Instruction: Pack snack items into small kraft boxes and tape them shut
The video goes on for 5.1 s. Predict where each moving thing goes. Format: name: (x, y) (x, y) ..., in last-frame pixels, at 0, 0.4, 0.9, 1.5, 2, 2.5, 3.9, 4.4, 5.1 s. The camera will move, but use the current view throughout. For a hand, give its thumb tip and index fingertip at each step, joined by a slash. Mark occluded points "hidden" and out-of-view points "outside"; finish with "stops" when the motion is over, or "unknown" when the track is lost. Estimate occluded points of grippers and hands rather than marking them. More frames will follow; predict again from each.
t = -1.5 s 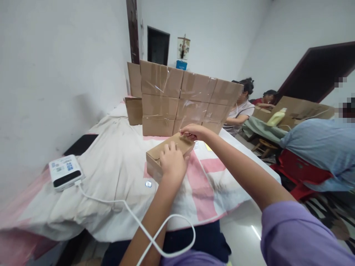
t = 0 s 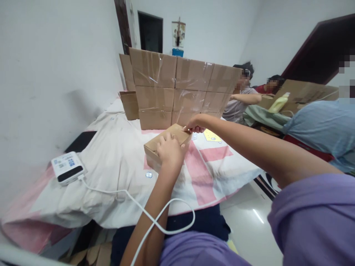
small kraft box with dark bottle: (166, 146) (167, 146) (166, 144) (159, 142) (154, 137) (143, 144) (164, 129) (164, 127) (162, 124)
small blue-edged label sticker: hidden hidden hidden (213, 140) (203, 132) (176, 134) (172, 143) (172, 144) hidden
left hand: (183, 144)/(175, 139) (182, 144)/(175, 138) (179, 142)/(173, 137) (191, 160)/(192, 159) (169, 159)/(173, 155) (154, 165)/(156, 163) unknown
right hand: (180, 127)/(186, 127) (187, 129)/(181, 128) (199, 124)/(189, 122) (213, 139)/(215, 141) (204, 131)/(205, 132) (176, 134)/(176, 134) (172, 143)/(171, 139) (172, 142)/(173, 141) (179, 130)/(173, 124)

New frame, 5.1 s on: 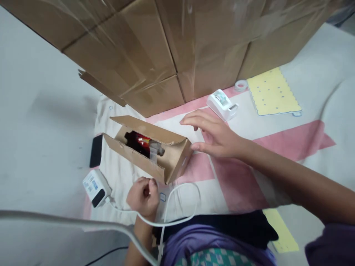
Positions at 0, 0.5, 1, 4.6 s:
small kraft box with dark bottle: (149, 150) (148, 150) (157, 147) hidden
left hand: (151, 179)/(153, 185) (149, 152)/(148, 156) (170, 144)/(164, 136) (102, 135)/(99, 131)
right hand: (190, 152)/(178, 129) (182, 157)/(167, 149) (185, 160)/(175, 155) unknown

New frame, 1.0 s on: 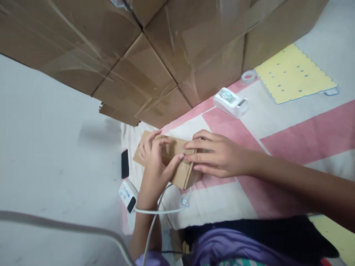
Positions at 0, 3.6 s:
left hand: (181, 154)/(174, 147) (126, 153)/(123, 150)

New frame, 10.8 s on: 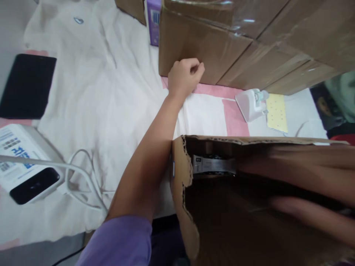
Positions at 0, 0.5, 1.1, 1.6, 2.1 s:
small kraft box with silver tube: hidden (243, 196) hidden (255, 207) (263, 196)
left hand: (202, 64)/(196, 77) (201, 67)/(197, 77) (200, 78)/(198, 83) (200, 78)/(198, 84) (204, 81)/(195, 84)

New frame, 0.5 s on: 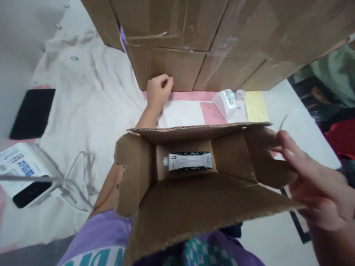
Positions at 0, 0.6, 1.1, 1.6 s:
small kraft box with silver tube: (200, 181) (206, 186) (199, 185) (197, 173)
left hand: (172, 78)/(172, 87) (174, 87)/(175, 91) (174, 87)/(175, 92) (178, 89)/(173, 92)
right hand: (301, 190)/(291, 149) (277, 252)/(243, 235) outside/(170, 215) (207, 197)/(206, 127)

